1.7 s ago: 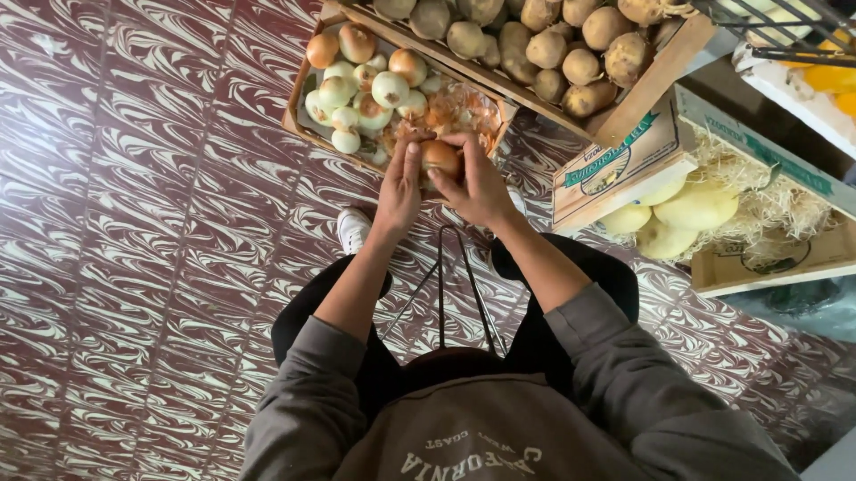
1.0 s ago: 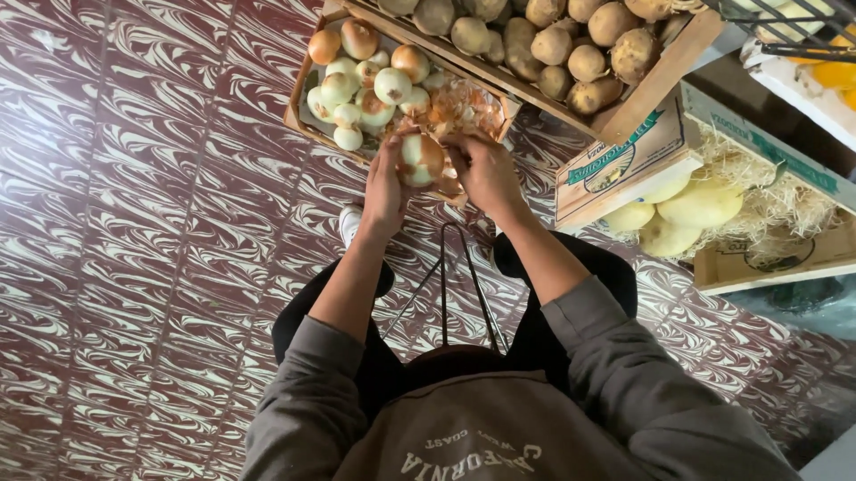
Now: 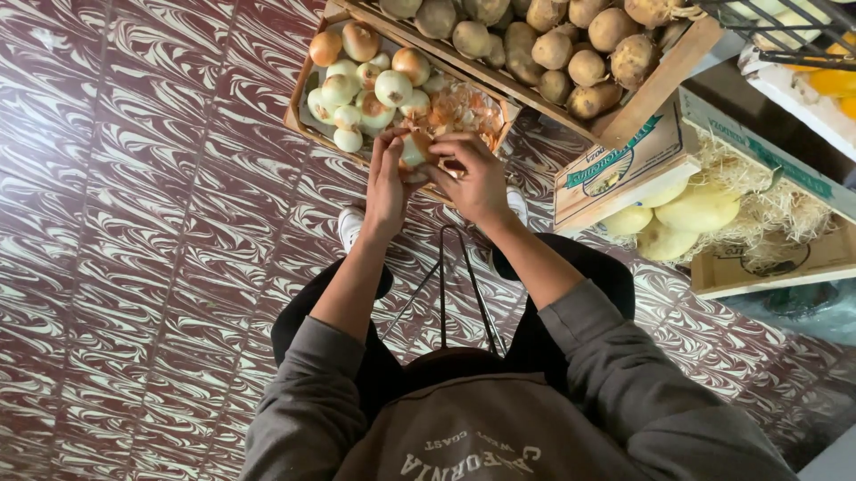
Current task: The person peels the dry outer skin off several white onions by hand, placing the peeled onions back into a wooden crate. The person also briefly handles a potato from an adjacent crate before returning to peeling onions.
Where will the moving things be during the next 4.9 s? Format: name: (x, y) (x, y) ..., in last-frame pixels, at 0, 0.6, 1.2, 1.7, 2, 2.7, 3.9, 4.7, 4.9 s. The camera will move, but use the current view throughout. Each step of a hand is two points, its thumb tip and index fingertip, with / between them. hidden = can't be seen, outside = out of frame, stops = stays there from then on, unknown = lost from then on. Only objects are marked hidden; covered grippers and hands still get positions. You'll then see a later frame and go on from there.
large white onion with patchy golden-brown skin: (415, 154) (412, 156) (413, 156) (417, 161) (421, 161) (423, 167) (433, 166) (436, 159) (454, 156)
left hand: (393, 143)/(404, 133) (407, 140)/(407, 133) (398, 136)/(405, 136) (407, 140)/(410, 137) (408, 138)/(410, 135) (392, 141)/(424, 162) (431, 156)/(432, 129) (408, 144)/(420, 139) (462, 180)/(446, 131)
right hand: (428, 159)/(433, 148) (427, 160)/(428, 153) (421, 166)/(426, 139) (438, 158)/(436, 152) (417, 168)/(422, 124) (417, 175)/(418, 147) (450, 146)/(431, 133) (436, 150)/(431, 131) (464, 119)/(441, 142)

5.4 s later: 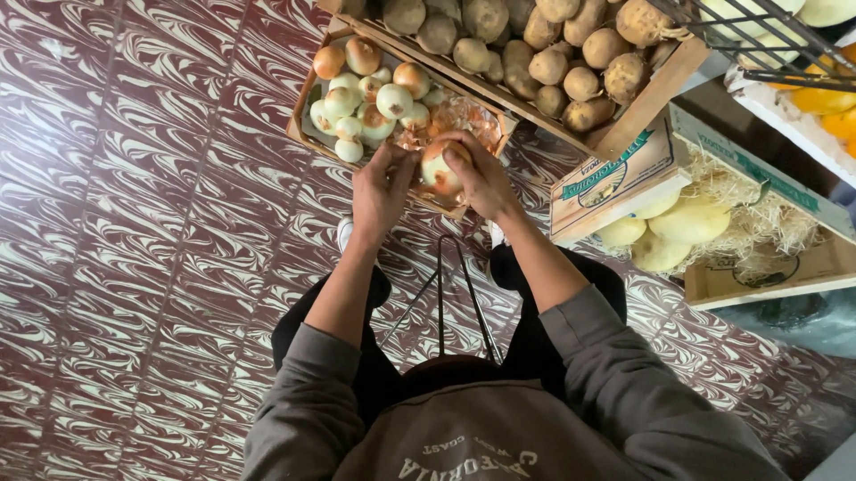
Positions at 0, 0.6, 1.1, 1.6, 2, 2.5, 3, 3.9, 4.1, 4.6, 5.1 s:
large white onion with patchy golden-brown skin: (444, 167) (449, 167) (451, 165) (449, 171) (454, 166) (449, 169) (448, 156) (427, 160) stops
left hand: (420, 161)/(418, 159) (432, 172)/(431, 162) (440, 176)/(434, 165) (422, 170)/(423, 159) (432, 168)/(436, 161) (412, 167)/(408, 162) (417, 148)/(425, 134) (444, 179)/(422, 127) (446, 182)/(424, 128) (449, 182)/(415, 127) (447, 186)/(417, 126)
right hand: (439, 154)/(433, 141) (443, 151)/(432, 144) (451, 146)/(437, 144) (455, 144)/(434, 148) (460, 139)/(443, 139) (465, 139)/(436, 141) (464, 142)/(449, 133) (441, 168)/(443, 142) (452, 159)/(448, 146) (431, 163)/(434, 155) (427, 171)/(431, 135)

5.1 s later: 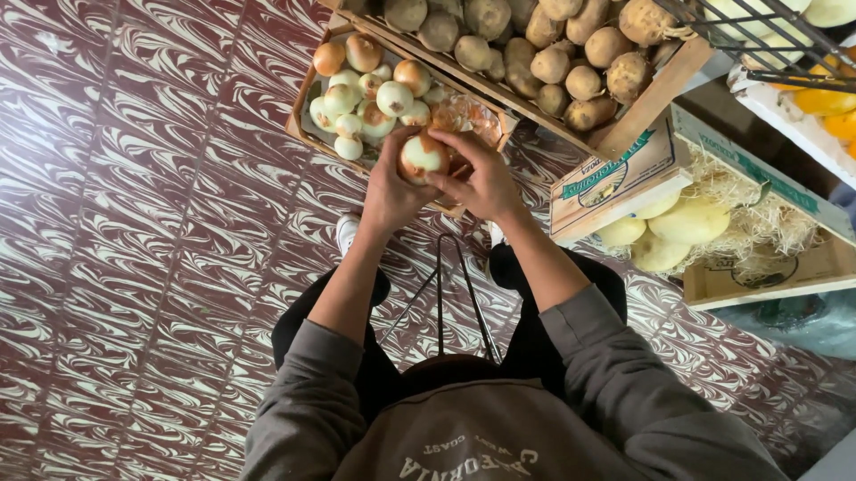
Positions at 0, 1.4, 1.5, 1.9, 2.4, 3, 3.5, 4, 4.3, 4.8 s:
large white onion with patchy golden-brown skin: (424, 158) (442, 159) (445, 157) (437, 143) (439, 156) (419, 148) (415, 156) (422, 163) (423, 162) (431, 181)
left hand: (448, 185)/(418, 123) (417, 150)/(415, 144) (420, 160)/(414, 138) (434, 160)/(416, 118) (443, 180)/(428, 129) (433, 173)/(411, 121) (442, 189)/(415, 129) (435, 184)/(424, 135) (441, 185)/(420, 128) (452, 209)/(434, 150)
right hand: (428, 169)/(433, 133) (439, 183)/(442, 131) (439, 180)/(446, 128) (441, 158)/(455, 127) (450, 168)/(450, 136) (436, 153)/(441, 143) (454, 153)/(449, 138) (438, 169)/(437, 154) (423, 175)/(428, 136) (454, 158)/(440, 160)

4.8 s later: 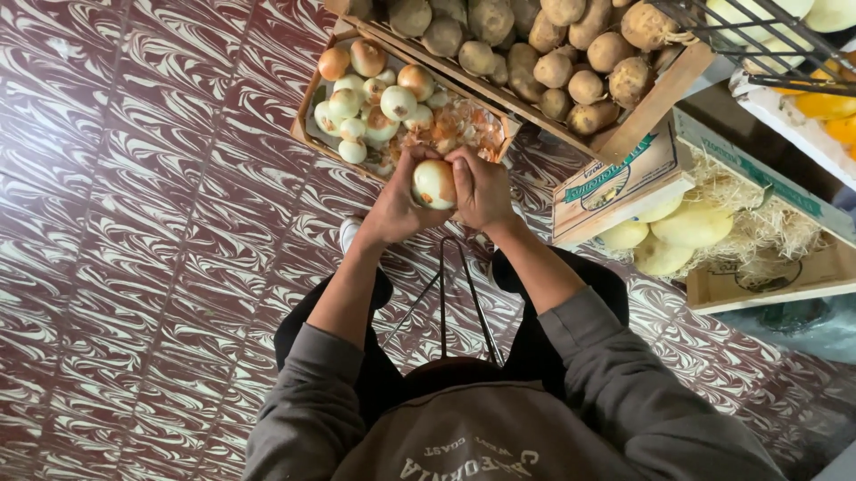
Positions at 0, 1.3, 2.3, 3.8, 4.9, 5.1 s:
large white onion with patchy golden-brown skin: (435, 183) (413, 168) (428, 183) (425, 166) (416, 166) (416, 165)
left hand: (455, 211)/(437, 152) (410, 157)/(423, 153) (417, 153)/(435, 151) (397, 132)/(411, 140) stops
right hand: (457, 160)/(444, 162) (399, 203)/(414, 134) (443, 163)/(438, 169) (423, 172)/(427, 136) (430, 176)/(419, 144) (433, 170)/(422, 146)

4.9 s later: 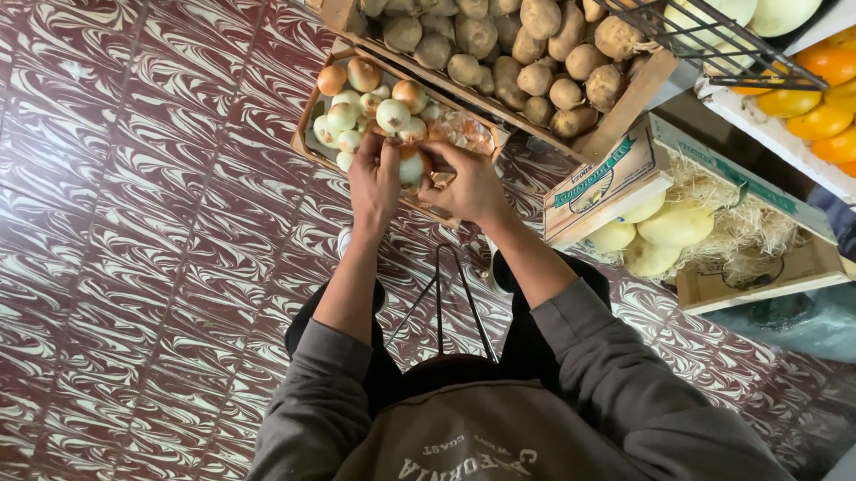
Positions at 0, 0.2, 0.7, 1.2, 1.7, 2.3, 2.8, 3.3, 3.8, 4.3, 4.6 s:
left hand: (395, 135)/(401, 147) (397, 136)/(403, 147) (376, 129)/(386, 133) (432, 186)/(415, 140) (436, 186)/(404, 134) (424, 181)/(406, 132) (428, 188)/(406, 132) (421, 180)/(399, 125) (417, 178)/(406, 126) (413, 177)/(402, 123) (421, 178)/(399, 125)
right hand: (423, 175)/(413, 144) (427, 170)/(416, 147) (414, 160)/(415, 148) (442, 153)/(443, 143) (422, 171)/(419, 144) (417, 170)/(425, 151) (433, 156)/(433, 153) (435, 145)/(425, 132) (421, 155)/(428, 140) (436, 149)/(428, 142) (417, 149)/(421, 144)

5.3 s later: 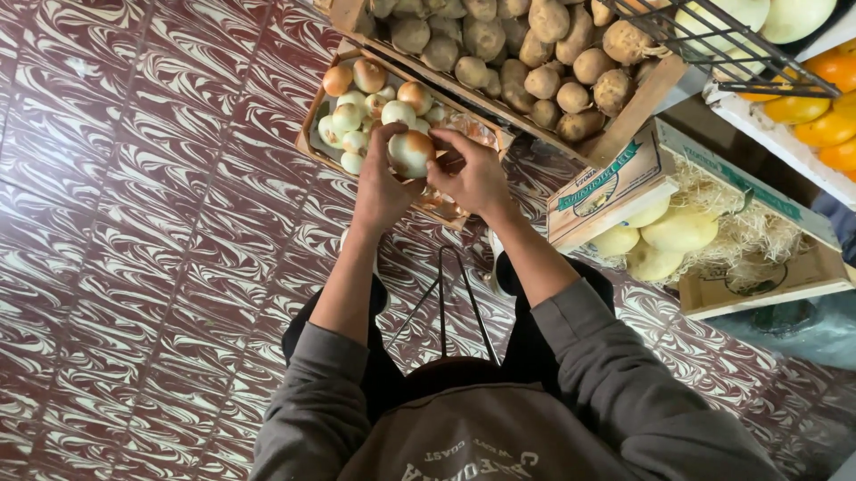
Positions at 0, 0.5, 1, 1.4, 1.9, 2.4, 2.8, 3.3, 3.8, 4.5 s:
left hand: (426, 173)/(402, 122) (421, 176)/(406, 126) (428, 172)/(395, 118) (430, 168)/(399, 122) (436, 174)/(405, 128) (430, 179)/(398, 121) (434, 175)/(399, 122) (439, 175)/(406, 122) (436, 181)/(411, 124) (417, 155)/(400, 132)
right hand: (424, 161)/(429, 135) (433, 161)/(430, 140) (422, 154)/(428, 147) (426, 156)/(434, 152) (436, 155)/(442, 157) (445, 150)/(442, 144) (417, 155)/(418, 133) (423, 157)/(426, 140) (425, 160)/(429, 139) (412, 183)/(412, 130)

